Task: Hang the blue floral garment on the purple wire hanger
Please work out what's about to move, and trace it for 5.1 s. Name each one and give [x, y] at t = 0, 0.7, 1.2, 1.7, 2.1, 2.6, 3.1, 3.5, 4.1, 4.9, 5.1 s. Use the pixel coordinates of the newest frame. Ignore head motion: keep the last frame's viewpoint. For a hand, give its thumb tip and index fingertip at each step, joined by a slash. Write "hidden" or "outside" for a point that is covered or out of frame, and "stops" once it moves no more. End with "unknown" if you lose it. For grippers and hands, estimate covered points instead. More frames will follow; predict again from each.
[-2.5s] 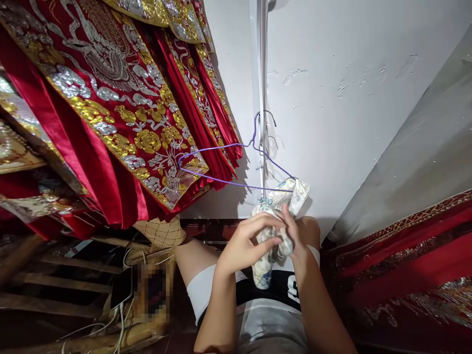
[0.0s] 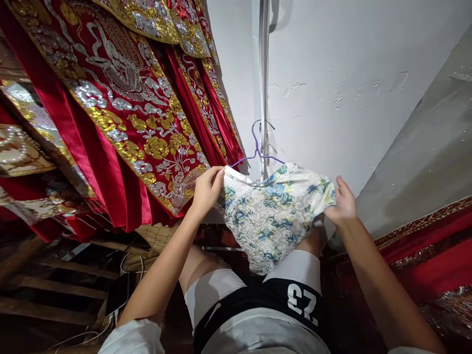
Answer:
blue floral garment: [269, 211] [268, 201] [205, 279] [253, 214] [249, 205] [258, 208] [261, 205] [266, 205] [262, 206] [262, 205] [274, 207]
purple wire hanger: [260, 157] [232, 153] [228, 201] [282, 166] [262, 163] stops
left hand: [224, 170]/[228, 171] [232, 153]/[228, 165] [254, 166]/[270, 181] [232, 183]/[239, 187] [229, 206]/[226, 202] [235, 222]/[239, 219] [255, 237]/[249, 233] [264, 238]/[266, 239] [275, 241]/[278, 242] [209, 190]/[210, 195] [240, 216]/[238, 219]
right hand: [336, 169]/[310, 177] [323, 162]/[278, 173] [258, 215]/[256, 181] [306, 202]/[313, 171] [286, 196]/[288, 160] [258, 226]/[260, 245] [262, 229]/[269, 244] [265, 230]/[270, 241] [273, 176]/[273, 186] [269, 216]/[273, 227] [266, 226]/[273, 239]

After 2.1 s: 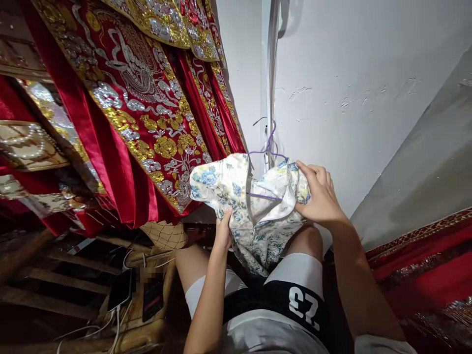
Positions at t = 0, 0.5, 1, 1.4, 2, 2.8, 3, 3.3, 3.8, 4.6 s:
blue floral garment: [252, 206] [260, 210] [264, 206] [269, 207] [265, 207] [265, 207] [277, 209] [259, 248] [267, 253] [265, 230]
left hand: [232, 207]/[229, 203] [238, 222]/[241, 219] [257, 239]/[251, 234] [266, 240]/[268, 241] [277, 243]/[280, 245] [213, 190]/[214, 195] [242, 217]/[240, 220] [241, 214]/[241, 225] [272, 225]/[277, 219] [251, 231]/[245, 236]
right hand: [290, 199]/[293, 163] [260, 227]/[262, 246] [264, 231]/[270, 246] [268, 232]/[272, 243] [278, 178]/[277, 188] [272, 218]/[276, 230] [269, 227]/[276, 241] [259, 231]/[261, 250] [276, 214]/[257, 230] [281, 199]/[271, 182]

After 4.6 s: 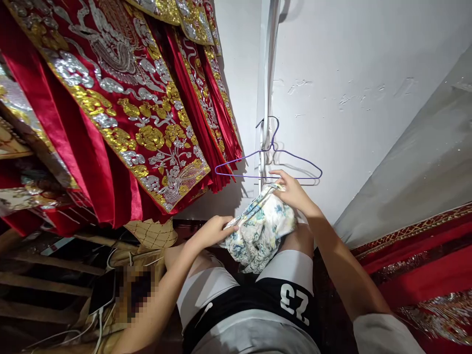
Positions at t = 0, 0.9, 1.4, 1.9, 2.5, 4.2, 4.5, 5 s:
blue floral garment: [260, 229] [257, 230] [280, 223] [277, 211] [279, 274] [248, 211] [257, 203] [261, 203]
purple wire hanger: [270, 162] [281, 173] [264, 165] [270, 158] [241, 193] [258, 162] stops
left hand: [244, 230]/[238, 235] [234, 175]/[243, 167] [224, 165]/[225, 161] [230, 171]/[231, 170] [250, 185]/[255, 191] [220, 226]/[215, 222] [251, 235]/[251, 231] [254, 238]/[254, 238]
right hand: [277, 198]/[266, 181] [291, 207]/[279, 185] [317, 199]/[320, 208] [340, 177]/[314, 181] [339, 314]/[292, 260] unknown

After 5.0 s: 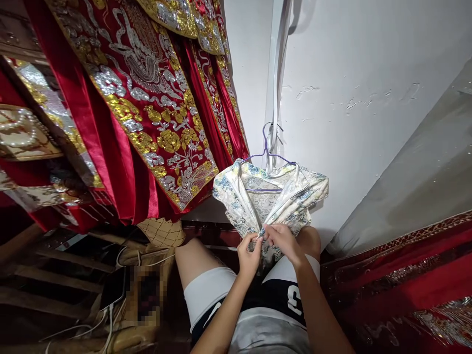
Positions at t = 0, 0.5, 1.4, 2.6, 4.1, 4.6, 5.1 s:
blue floral garment: [267, 205] [264, 203] [264, 207] [263, 204] [268, 201] [285, 223] [272, 247]
left hand: [260, 239]/[260, 239] [262, 239]/[266, 235] [258, 242]/[262, 237] [254, 241]/[252, 234] [213, 196]/[214, 204] [274, 217]/[273, 224] [270, 218]/[279, 216]
right hand: [261, 225]/[266, 240] [264, 230]/[266, 240] [272, 220]/[277, 230] [262, 219]/[262, 230] [273, 219]/[276, 230] [274, 216]/[268, 225] [280, 205]/[266, 216]

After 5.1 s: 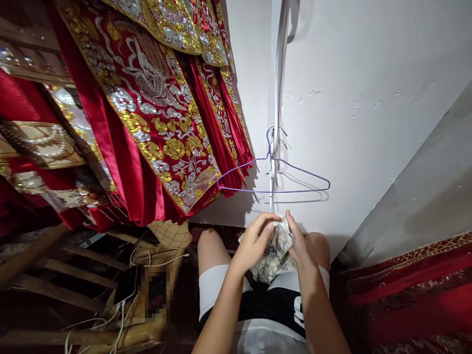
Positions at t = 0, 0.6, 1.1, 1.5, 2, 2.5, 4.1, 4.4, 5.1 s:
blue floral garment: [273, 251] [277, 242] [263, 226] [261, 236] [278, 218] [273, 217] [207, 286] [266, 210] [264, 216]
purple wire hanger: [271, 174] [271, 174] [271, 174] [281, 175] [271, 162] [265, 162] [242, 213] [296, 163] [271, 174]
left hand: [271, 222]/[280, 220] [248, 247]/[236, 252] [220, 199]/[220, 205] [239, 177]/[242, 181] [230, 170]/[230, 178] [249, 174]/[248, 169] [278, 199]/[275, 183] [220, 184]/[240, 189] [259, 237]/[255, 227]
right hand: [282, 208]/[269, 219] [289, 207]/[286, 201] [289, 194]/[295, 202] [285, 200]/[281, 202] [323, 184]/[324, 186] [291, 177]/[285, 182] [275, 217]/[275, 191] [322, 193]/[330, 168] [272, 222]/[273, 226]

